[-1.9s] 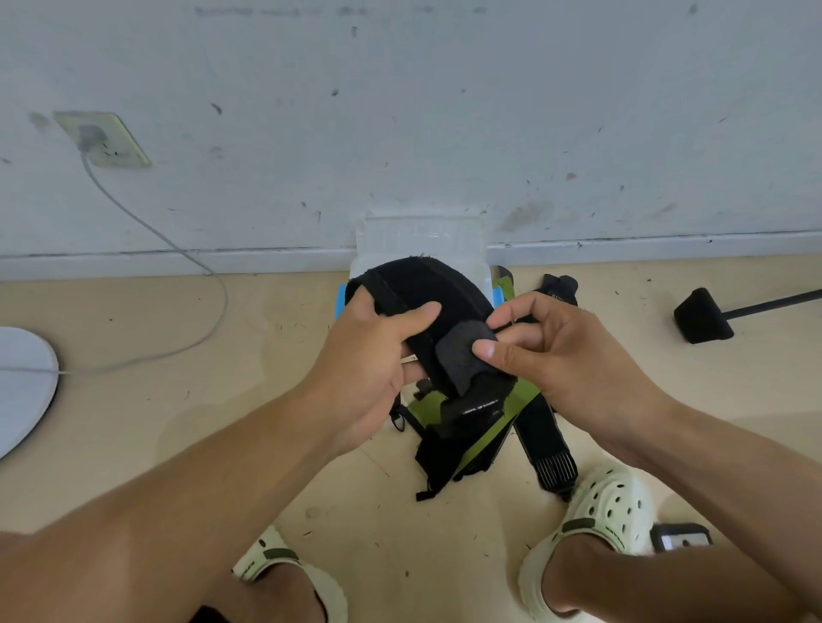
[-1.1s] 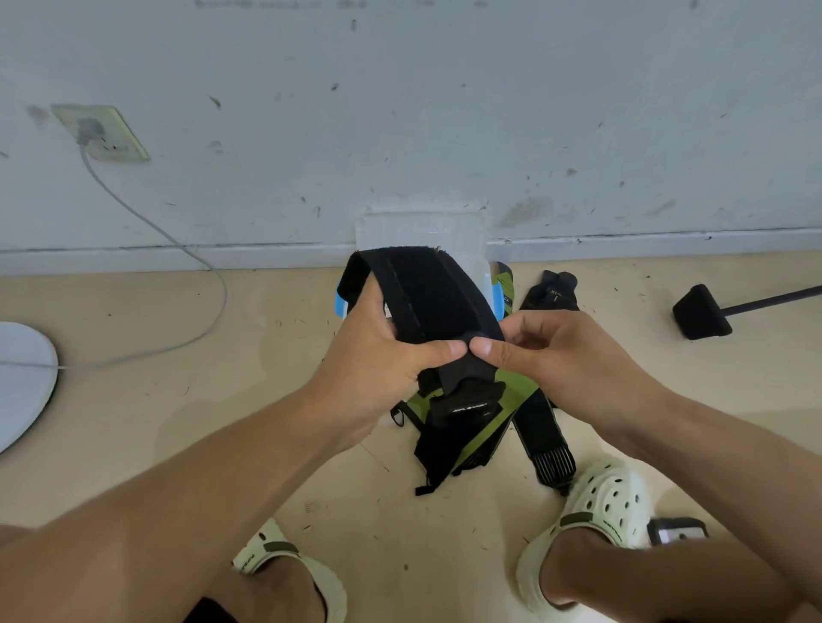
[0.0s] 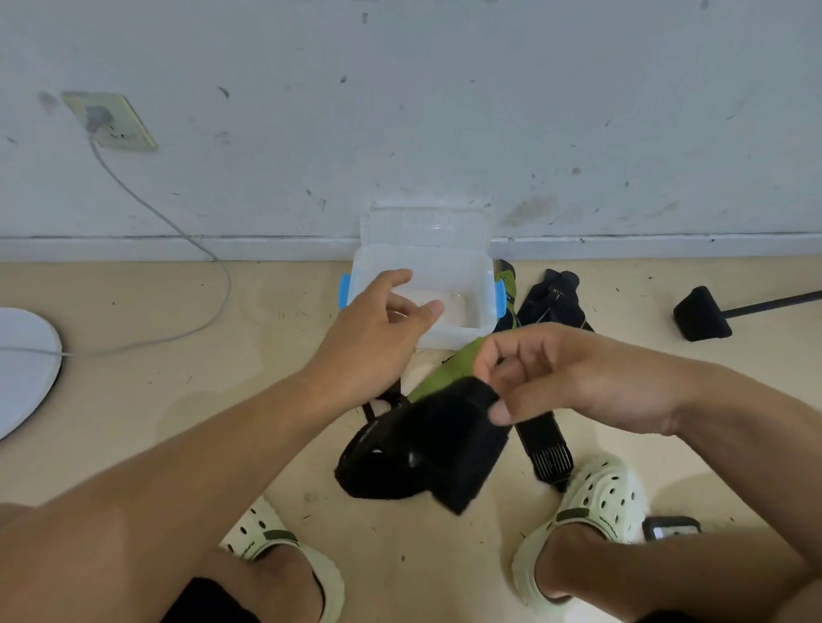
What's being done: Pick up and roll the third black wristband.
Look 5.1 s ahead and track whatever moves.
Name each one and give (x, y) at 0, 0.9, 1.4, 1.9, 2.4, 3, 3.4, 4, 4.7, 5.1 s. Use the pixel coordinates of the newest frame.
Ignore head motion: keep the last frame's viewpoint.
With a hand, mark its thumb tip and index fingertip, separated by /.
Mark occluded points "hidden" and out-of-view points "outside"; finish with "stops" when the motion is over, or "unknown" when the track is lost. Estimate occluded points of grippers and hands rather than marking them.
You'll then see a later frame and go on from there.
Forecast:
black wristband: (424, 450) (436, 360) (446, 373) (463, 382) (463, 384) (468, 385) (470, 388) (457, 388) (465, 379) (443, 371)
left hand: (440, 294)/(421, 269) (449, 284)/(445, 279) (448, 321)/(477, 287) (464, 324)/(490, 305) (461, 319)/(498, 311) (473, 340)/(485, 289) (476, 331)/(489, 290) (444, 336)/(460, 284) (484, 313)/(488, 340) (458, 317)/(463, 296)
right hand: (490, 422)/(477, 405) (480, 337)/(481, 336) (512, 307)/(494, 276) (495, 296)/(515, 282) (486, 307)/(520, 314) (490, 317)/(471, 330) (482, 318)/(472, 331) (469, 349)/(488, 327) (486, 343)/(496, 324) (489, 324)/(477, 286)

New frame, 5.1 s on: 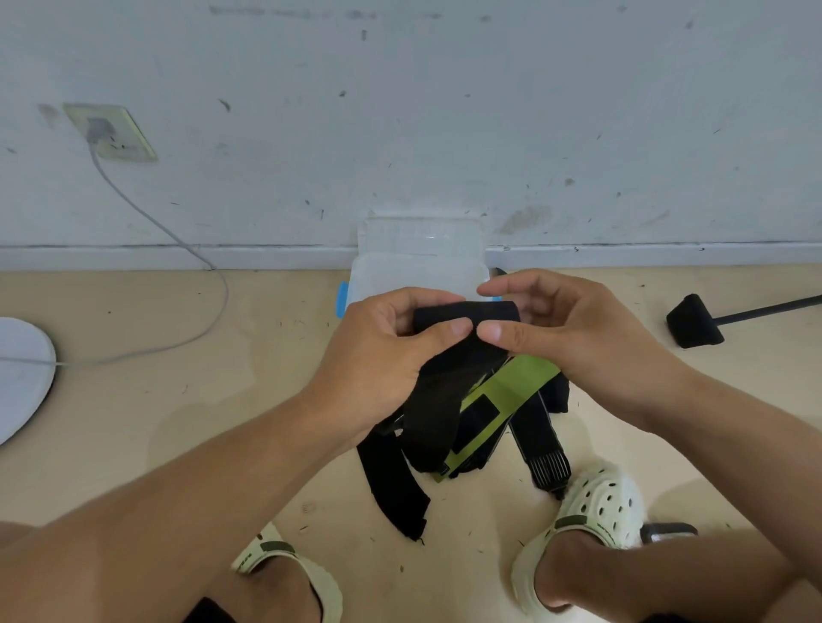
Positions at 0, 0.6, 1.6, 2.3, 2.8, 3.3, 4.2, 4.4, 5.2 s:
black wristband: (443, 379) (461, 389) (459, 386) (452, 377) (461, 393) (462, 378) (458, 369) (460, 371) (449, 345)
left hand: (458, 325)/(463, 305) (471, 328)/(473, 310) (489, 331)/(485, 324) (450, 341)/(456, 303) (468, 345)/(475, 327) (451, 315)/(461, 310) (464, 298)/(469, 297) (460, 298)/(469, 295) (451, 299)/(439, 276)
right hand: (489, 332)/(477, 295) (486, 343)/(475, 316) (486, 331)/(485, 301) (477, 325)/(472, 298) (484, 361)/(483, 329) (481, 345)/(478, 305) (492, 334)/(490, 292) (488, 337)/(488, 292) (459, 345)/(435, 339)

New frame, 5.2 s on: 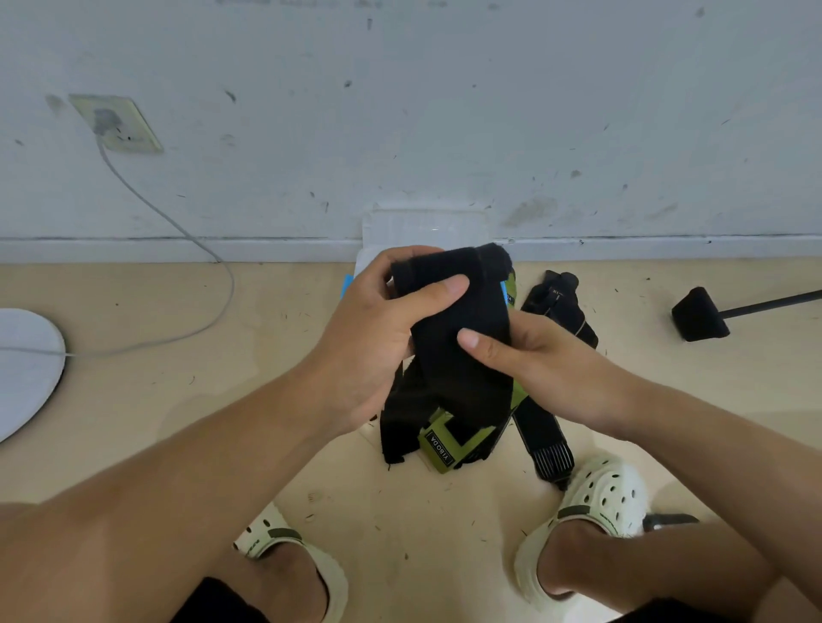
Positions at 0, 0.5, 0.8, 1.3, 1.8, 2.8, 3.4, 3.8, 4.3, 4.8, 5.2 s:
black wristband: (456, 334) (457, 334) (456, 336) (445, 331) (444, 333) (463, 344) (466, 346) (474, 350) (481, 342) (490, 347) (467, 351)
left hand: (459, 287)/(446, 265) (459, 262)/(450, 250) (451, 260)/(441, 245) (425, 244)/(407, 223) (433, 254)/(417, 229) (463, 271)/(465, 252) (465, 286)/(459, 287) (495, 292)/(481, 296) (483, 300)/(473, 278) (510, 295)/(497, 292) (500, 317)/(482, 278)
right hand: (465, 334)/(441, 328) (445, 374)/(434, 340) (440, 355)/(442, 330) (465, 323)/(467, 327) (458, 339)/(446, 353) (485, 314)/(482, 270) (496, 315)/(485, 265) (489, 331)/(498, 283) (526, 332)/(512, 270) (513, 341)/(514, 291) (502, 350)/(497, 286)

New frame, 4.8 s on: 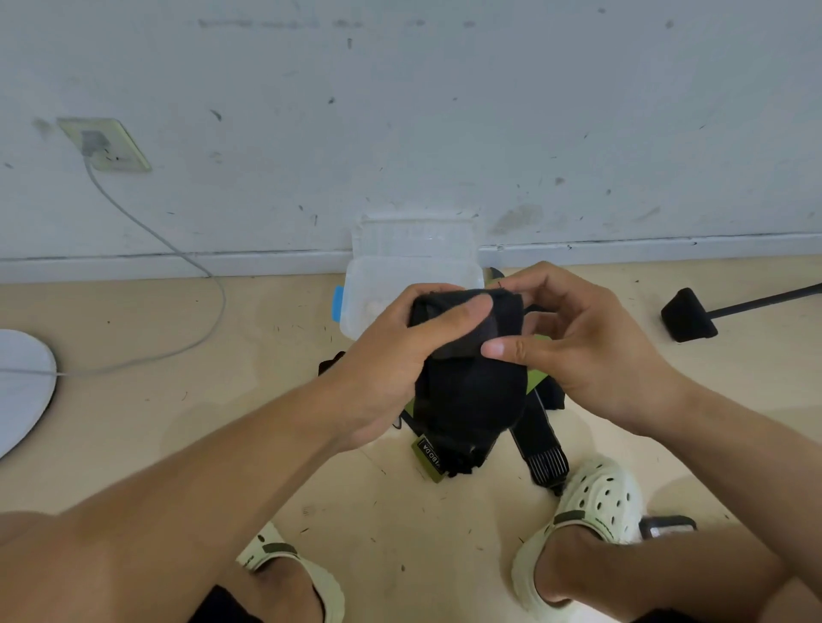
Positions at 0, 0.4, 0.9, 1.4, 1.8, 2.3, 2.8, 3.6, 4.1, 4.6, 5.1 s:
black wristband: (469, 357) (446, 362) (457, 348) (471, 350) (459, 345) (460, 347) (462, 342) (468, 345) (450, 374) (452, 351) (466, 357)
left hand: (484, 306)/(476, 302) (476, 327)/(460, 289) (478, 371)/(456, 263) (462, 293)/(473, 307) (460, 309)/(458, 296) (477, 362)/(466, 288) (464, 307)/(460, 296) (450, 291)/(464, 311) (459, 315)/(455, 306) (483, 362)/(460, 301) (458, 298)/(446, 303)
right hand: (490, 350)/(491, 301) (480, 360)/(474, 296) (484, 336)/(458, 294) (490, 351)/(486, 288) (481, 334)/(470, 284) (470, 334)/(479, 285) (485, 357)/(473, 275) (471, 358)/(466, 297) (449, 359)/(480, 282) (468, 321)/(450, 319) (475, 359)/(474, 296)

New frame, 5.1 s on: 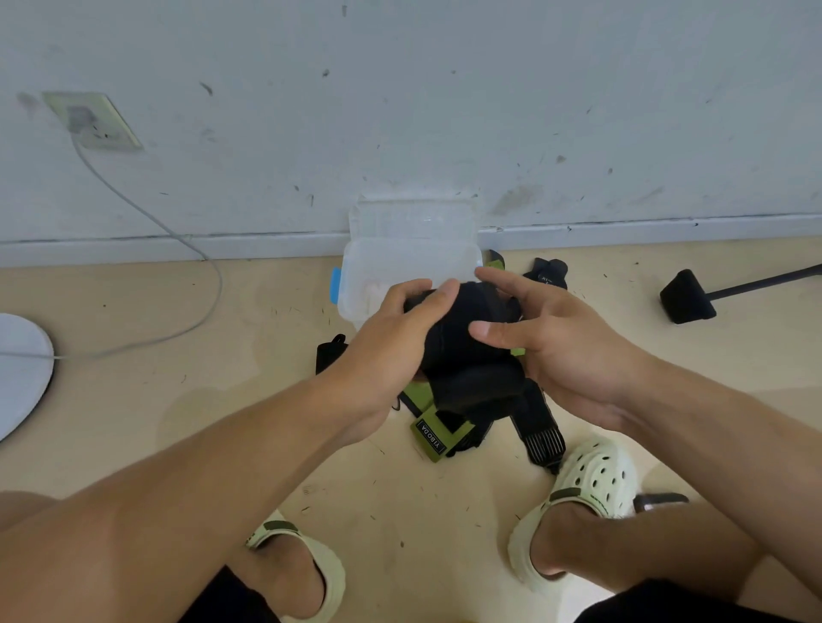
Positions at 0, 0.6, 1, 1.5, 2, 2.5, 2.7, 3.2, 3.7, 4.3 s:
black wristband: (465, 334) (455, 336) (447, 320) (445, 327) (458, 307) (457, 345) (457, 352) (429, 345) (434, 350) (413, 361)
left hand: (457, 273)/(445, 280) (430, 286)/(436, 298) (421, 284)/(442, 288) (430, 310)/(440, 274) (434, 282)/(429, 266) (460, 295)/(452, 267) (431, 279)/(444, 255) (382, 333)/(406, 329) (427, 317)/(427, 339) (420, 343)/(400, 333)
right hand: (474, 335)/(473, 273) (446, 343)/(454, 281) (445, 344)/(454, 251) (459, 286)/(463, 251) (477, 328)/(469, 250) (449, 306)/(442, 285) (442, 324)/(437, 297) (417, 373)/(438, 287) (448, 355)/(452, 316) (437, 372)/(419, 347)

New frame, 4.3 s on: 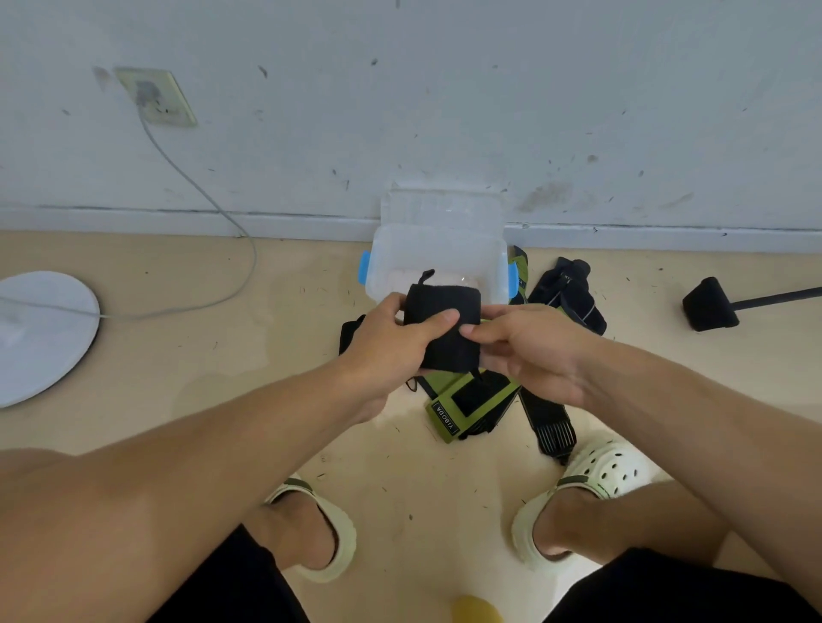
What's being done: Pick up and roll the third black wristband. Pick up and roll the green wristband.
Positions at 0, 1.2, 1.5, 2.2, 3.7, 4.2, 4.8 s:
black wristband: (443, 328) (408, 349) (417, 379) (366, 397) (351, 389) stops
green wristband: (501, 393) (501, 393) (501, 393) (501, 393) (501, 393) (501, 393) (522, 301)
green wristband: (437, 380) (437, 380) (437, 380) (437, 380) (437, 380) (437, 380) (503, 285)
left hand: (451, 311)/(432, 304) (423, 345)/(396, 346) (432, 375)/(403, 377) (357, 403)/(345, 394) (406, 412)/(406, 400) (442, 393)/(445, 396) (446, 380)/(441, 374)
right hand: (465, 340)/(449, 318) (390, 399)/(419, 310) (397, 417)/(422, 350) (373, 418)/(386, 398) (453, 427)/(438, 390) (457, 431)/(451, 409) (468, 448)/(469, 430)

